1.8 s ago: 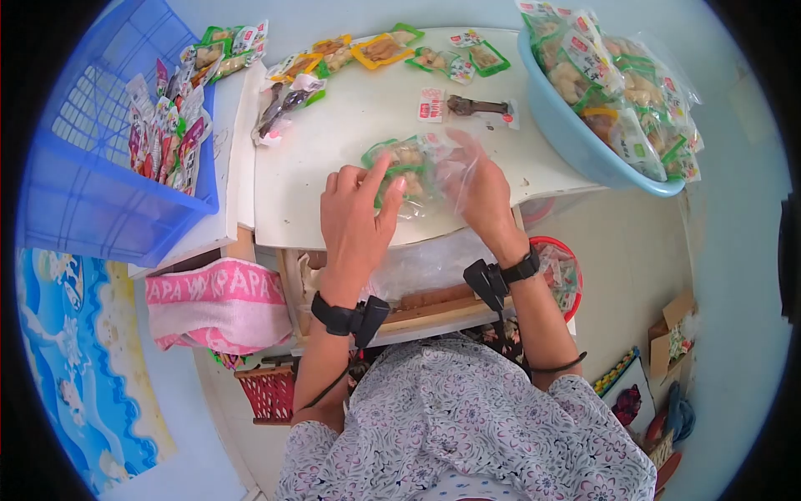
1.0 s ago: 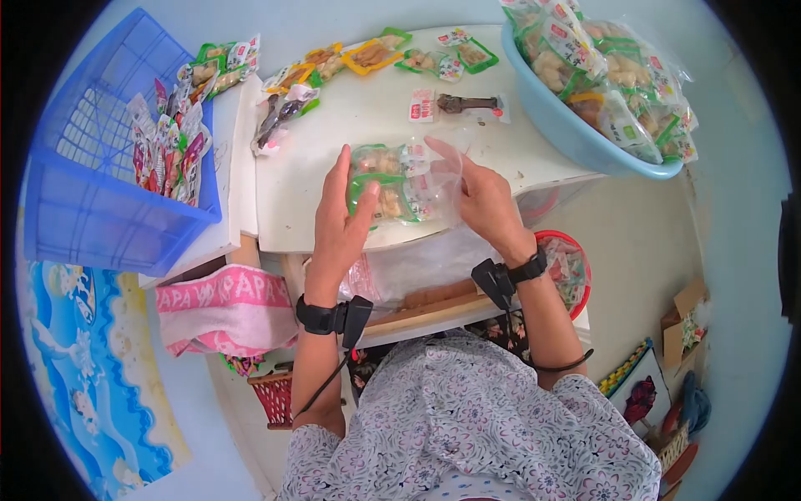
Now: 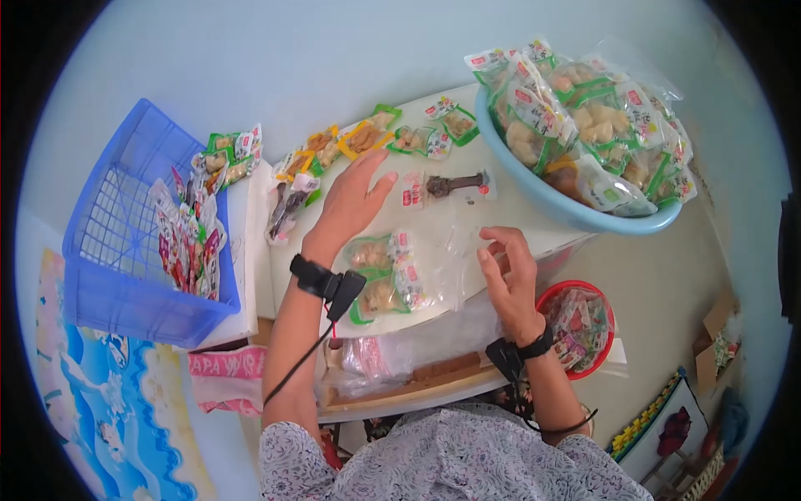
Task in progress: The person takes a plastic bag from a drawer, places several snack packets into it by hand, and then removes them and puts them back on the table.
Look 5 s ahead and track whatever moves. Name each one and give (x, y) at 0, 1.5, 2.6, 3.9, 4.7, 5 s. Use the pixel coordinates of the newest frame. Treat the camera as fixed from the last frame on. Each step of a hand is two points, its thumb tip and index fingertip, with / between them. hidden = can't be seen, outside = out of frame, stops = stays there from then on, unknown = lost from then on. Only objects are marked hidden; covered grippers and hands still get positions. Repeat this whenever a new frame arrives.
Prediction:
clear zip bag with green snack packets: (403, 272) (403, 272) (389, 288) (401, 284) stops
green and white snack packet: (419, 142) (468, 262) (461, 277) (382, 292) stops
left hand: (392, 177)/(384, 151) (442, 296)/(450, 213) (448, 292)/(445, 286) (352, 296)/(327, 272) (353, 301)/(322, 274) (353, 301)/(321, 274)
right hand: (482, 253)/(486, 234) (490, 277)/(488, 254) (478, 290)/(474, 280) (431, 299)/(436, 301) (447, 127)/(447, 109) (445, 128)/(449, 118)

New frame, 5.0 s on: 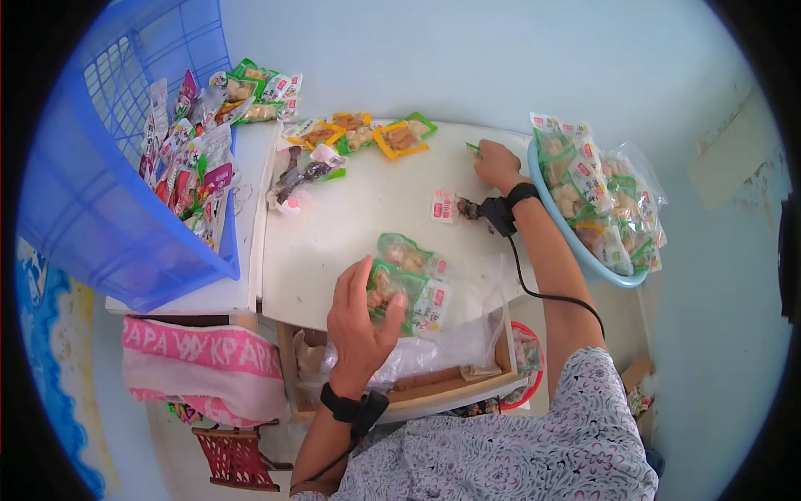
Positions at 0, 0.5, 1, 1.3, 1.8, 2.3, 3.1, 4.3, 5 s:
clear zip bag with green snack packets: (421, 284) (387, 267) (387, 267) (387, 267) (387, 267) (408, 281) (425, 287) (440, 278) (410, 235)
green and white snack packet: (405, 297) (384, 289) (364, 282) (364, 282) (364, 282) (381, 288) (388, 297) hidden hidden
green and white snack packet: (477, 150) (426, 304) (483, 337) (525, 318) (544, 320) (513, 326) (455, 283) (450, 269) hidden
left hand: (397, 297)/(368, 259) (372, 314)/(351, 274) (466, 330)/(463, 298) (525, 325)/(512, 295) (498, 329)/(501, 304) (495, 320)/(496, 313) (522, 331)/(532, 322) (440, 299)/(440, 263) (418, 307)/(336, 246)
right hand: (477, 160)/(481, 152) (473, 297)/(453, 292) (536, 343)/(537, 331) (548, 339)/(541, 322) (570, 324)/(566, 322) (539, 320)/(531, 316) (483, 298)/(475, 282) (502, 300)/(508, 279) (472, 211)/(441, 168)

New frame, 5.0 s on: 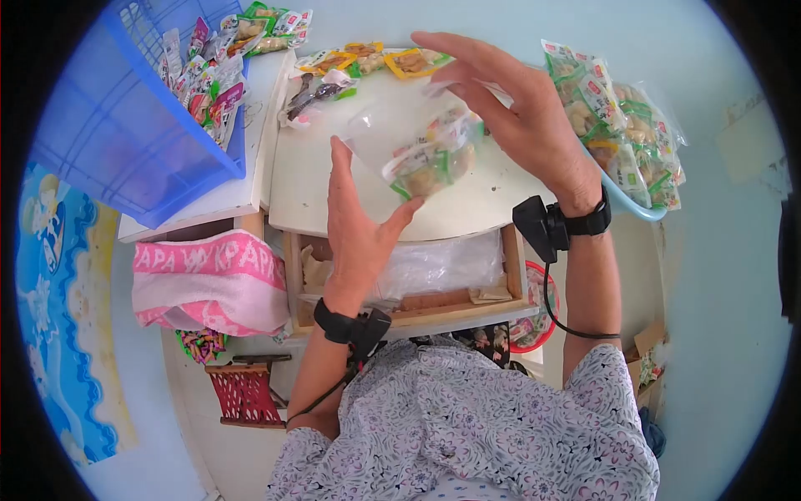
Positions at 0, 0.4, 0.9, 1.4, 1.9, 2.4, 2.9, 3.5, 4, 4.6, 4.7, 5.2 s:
clear zip bag with green snack packets: (419, 148) (429, 145) (431, 170) (410, 130) (401, 128) (431, 161) (431, 157) (432, 148) (427, 176) (435, 183) (433, 185) (432, 196)
green and white snack packet: hidden hidden hidden (380, 175) (373, 178) (383, 180) (393, 182) (391, 181) (390, 189) (392, 184) (392, 186) (393, 192)
green and white snack packet: hidden hidden hidden (464, 154) (454, 157) (463, 165) (472, 174) (478, 178) (471, 188) (471, 186) (468, 189) (465, 205)
left hand: (418, 203)/(336, 139) (450, 191)/(424, 147) (442, 207)/(428, 169) (414, 192)/(403, 148) (422, 208)/(408, 159) (434, 199)/(425, 163) (401, 138)/(413, 125) (380, 105)/(394, 116) (385, 138)/(376, 124) (431, 208)/(404, 142) (421, 217)/(404, 167) (419, 224)/(407, 187)
right hand: (461, 86)/(425, 42) (500, 100)/(498, 45) (462, 204)/(482, 136) (464, 181)/(472, 140) (456, 189)/(469, 128) (458, 188)/(450, 146) (484, 135)/(470, 130) (507, 112)/(485, 121) (479, 145)/(487, 166) (472, 169)/(480, 178) (475, 160)/(480, 168) (448, 180)/(446, 169)

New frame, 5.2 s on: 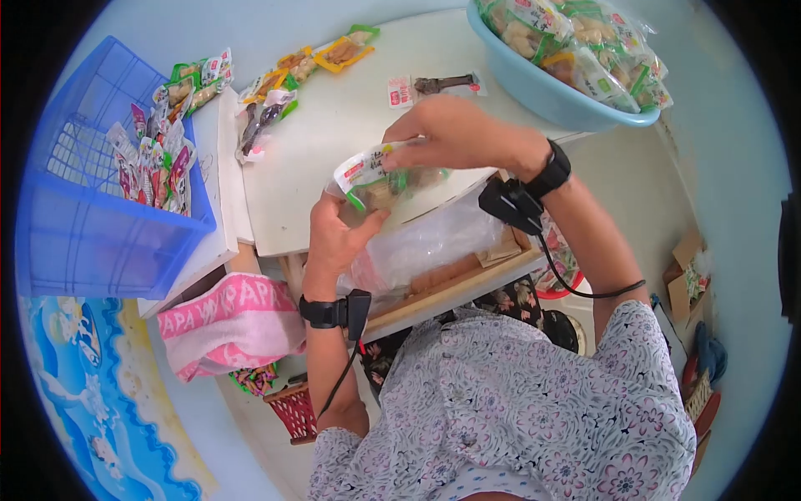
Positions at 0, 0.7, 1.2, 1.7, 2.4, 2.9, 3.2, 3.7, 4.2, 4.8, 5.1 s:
clear zip bag with green snack packets: (390, 178) (622, 211) (559, 255) (529, 249) (524, 247) (532, 246) (532, 246) (532, 246) hidden hidden hidden
green and white snack packet: (365, 183) (599, 198) hidden hidden hidden hidden hidden hidden hidden hidden hidden
green and white snack packet: (424, 175) (630, 235) hidden hidden hidden hidden hidden hidden hidden hidden hidden
stack of clear plastic bags: (423, 248) (423, 248) (423, 248) (423, 248) (423, 248) (423, 248) (423, 248) (432, 221) (418, 220) (410, 223) (409, 221)
left hand: (386, 211)/(364, 178) (369, 185)/(342, 151) (376, 179)/(350, 155) (370, 180)/(348, 159) (368, 180)/(345, 159) (374, 182)/(349, 159) (500, 237)/(511, 228) (498, 237)/(506, 221) (484, 235)/(485, 216) (497, 235)/(498, 214) (496, 234)/(494, 214)
right hand: (391, 159)/(390, 147) (630, 198)/(627, 204) (562, 252)/(563, 258) (527, 258)/(527, 264) (523, 259)/(528, 256) (542, 244)/(552, 243) (581, 203)/(578, 203) (577, 193)/(572, 188) (564, 201)/(559, 194) (550, 208)/(543, 202) (549, 208)/(541, 204)

